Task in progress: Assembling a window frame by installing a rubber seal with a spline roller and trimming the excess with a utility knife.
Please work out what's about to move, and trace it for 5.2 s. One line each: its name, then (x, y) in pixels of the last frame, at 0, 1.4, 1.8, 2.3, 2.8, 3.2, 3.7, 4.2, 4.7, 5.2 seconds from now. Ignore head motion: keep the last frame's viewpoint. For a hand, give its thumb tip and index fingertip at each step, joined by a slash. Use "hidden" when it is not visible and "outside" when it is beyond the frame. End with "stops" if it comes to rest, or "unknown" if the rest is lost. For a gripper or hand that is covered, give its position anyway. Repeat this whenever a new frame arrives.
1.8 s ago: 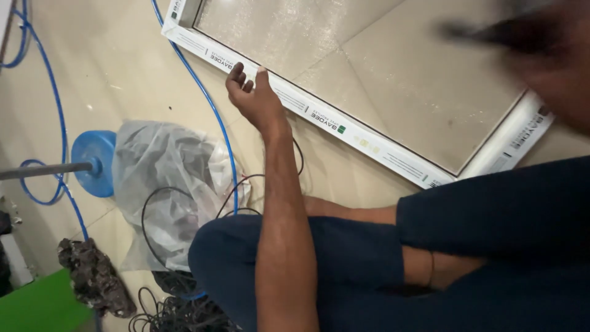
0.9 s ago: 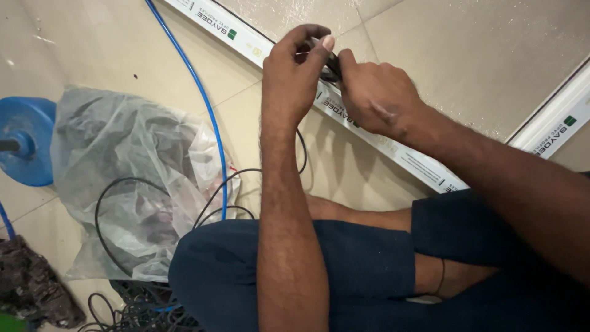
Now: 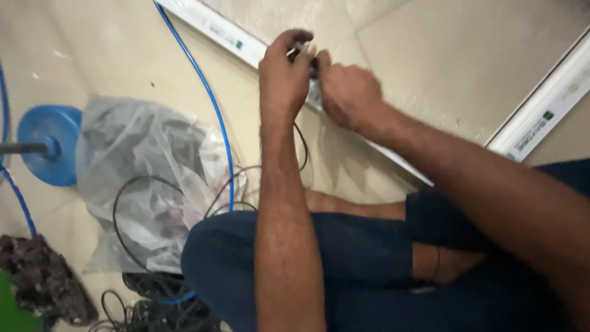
white window frame with mesh: (387, 18) (387, 18) (387, 18) (432, 48) (439, 67) (433, 42) outside stops
black spline roller: (313, 63) (391, 129) (413, 148) (448, 154) (441, 162) (424, 151) (400, 121) (408, 116) (404, 117) (418, 97)
left hand: (310, 45)/(308, 35) (412, 129)/(407, 120) (437, 149)/(430, 141) (362, 154)/(381, 127) (353, 150)/(369, 135) (342, 145)/(357, 125) (361, 149)/(361, 126) unknown
right hand: (327, 83)/(330, 60) (418, 148)/(417, 128) (438, 166)/(437, 145) (469, 180)/(479, 168) (456, 183)/(457, 162) (432, 165)/(429, 140) (410, 140)/(408, 120) (415, 135)/(416, 115) (413, 132)/(413, 114) (434, 110)/(437, 97)

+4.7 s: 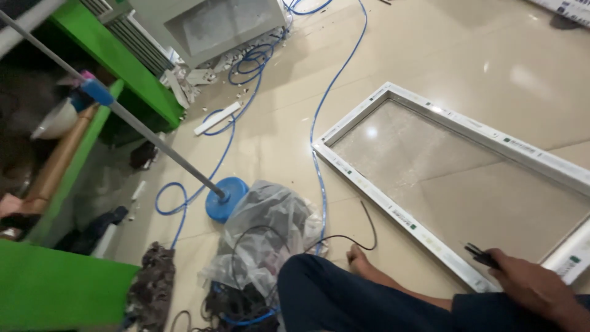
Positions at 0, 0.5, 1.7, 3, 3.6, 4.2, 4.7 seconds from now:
white window frame with mesh: (452, 180) (452, 180) (478, 180) (466, 207) (467, 215) (490, 230) (495, 238)
black spline roller: (483, 257) (495, 242) outside hidden hidden hidden hidden
orange and black utility knife: hidden hidden hidden (578, 280) (476, 280) (477, 234) (446, 194)
left hand: (495, 239)/(482, 210) outside (464, 292)/(491, 282) (405, 239)/(386, 222) (406, 244)/(385, 219) (416, 219)/(407, 200) (416, 218)/(413, 200)
right hand: (490, 270)/(492, 259) (509, 255)/(514, 249) outside outside/(589, 307) (489, 294)/(502, 296) (486, 248)/(482, 237) (451, 201)/(451, 192)

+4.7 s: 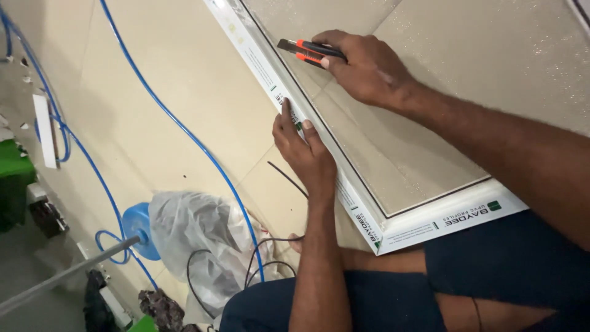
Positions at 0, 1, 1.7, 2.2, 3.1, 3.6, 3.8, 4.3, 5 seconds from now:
white window frame with mesh: (415, 55) (415, 62) (415, 66) (417, 67) (410, 65) (402, 58) (402, 57) (388, 55) (398, 52)
orange and black utility knife: (315, 53) (310, 59) (306, 59) (311, 66) (310, 75) (313, 92) (313, 92) (321, 106) (319, 102)
left hand: (306, 125)/(285, 103) (305, 122)/(283, 101) (304, 123)/(285, 100) (306, 124)/(287, 100) (303, 125)/(283, 101) (300, 125)/(279, 102) (299, 126)/(280, 103) (300, 122)/(287, 101) (292, 88)/(283, 96)
right hand: (326, 63)/(320, 41) (318, 70)/(313, 48) (319, 69)/(310, 50) (321, 73)/(308, 56) (322, 83)/(312, 68) (321, 99)/(310, 82) (326, 102)/(312, 84) (332, 116)/(320, 97) (330, 110)/(319, 92)

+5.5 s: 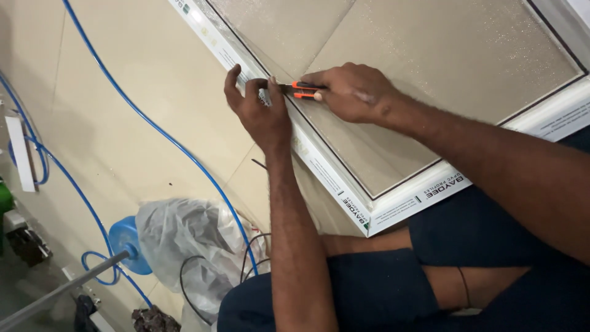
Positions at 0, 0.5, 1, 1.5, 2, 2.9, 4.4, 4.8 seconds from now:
white window frame with mesh: (387, 46) (377, 47) (356, 43) (360, 56) (379, 52) (404, 76) outside outside
orange and black utility knife: (307, 90) (305, 94) (344, 135) (369, 168) (375, 168) (352, 157) outside outside
left hand: (273, 80)/(268, 86) (266, 78)/(263, 83) (262, 78)/(257, 83) (255, 78)/(253, 82) (316, 117)/(301, 127) (294, 114)/(291, 123) (276, 107)/(275, 113) (311, 103)/(306, 109)
right hand: (313, 100)/(302, 83) (317, 103)/(301, 87) (356, 135)/(340, 127) (385, 167)/(366, 162) (398, 165)/(369, 157) (370, 159)/(351, 145) outside outside

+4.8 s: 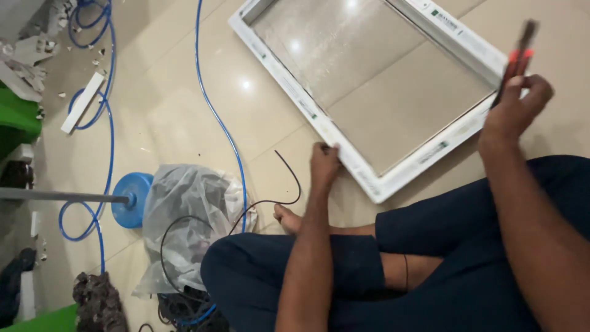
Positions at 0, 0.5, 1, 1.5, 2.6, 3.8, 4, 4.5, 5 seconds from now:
white window frame with mesh: (373, 69) (377, 70) (366, 78) (366, 138) (378, 139) (356, 126) (355, 126) (360, 128) (362, 125)
orange and black utility knife: (516, 66) (395, 151) (414, 164) (398, 168) (358, 158) (282, 159) stops
left hand: (334, 141)/(328, 145) (345, 132)/(338, 133) (363, 141)/(356, 140) (313, 188)/(280, 204) (256, 154)/(236, 145) (256, 166)/(253, 169) (256, 166)/(252, 168) (260, 168)/(254, 171) (261, 167)/(256, 170)
right hand: (513, 86)/(515, 85) (403, 160)/(407, 151) (421, 168)/(421, 165) (404, 174)/(402, 169) (365, 158)/(369, 153) (289, 161)/(283, 155) (286, 162)/(282, 155) (291, 164)/(283, 159) (292, 163)/(285, 159)

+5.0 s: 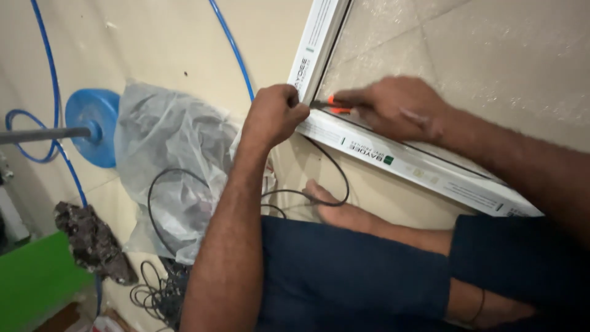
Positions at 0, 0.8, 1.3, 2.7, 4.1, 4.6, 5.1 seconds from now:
white window frame with mesh: (484, 60) (503, 62) (520, 70) (525, 84) (523, 89) (531, 95) (570, 89)
orange and black utility knife: (341, 104) (365, 114) (418, 135) (486, 144) (447, 148) (566, 194) outside
left hand: (302, 108)/(292, 110) (305, 109)/(295, 109) (308, 109)/(297, 109) (392, 145)/(398, 137) (391, 138)/(392, 134) (379, 137)/(380, 135) (361, 92)/(361, 61)
right hand: (358, 111)/(340, 100) (378, 125)/(362, 110) (441, 143)/(419, 129) (513, 157)/(490, 134) (469, 156)/(438, 137) outside/(559, 187) outside

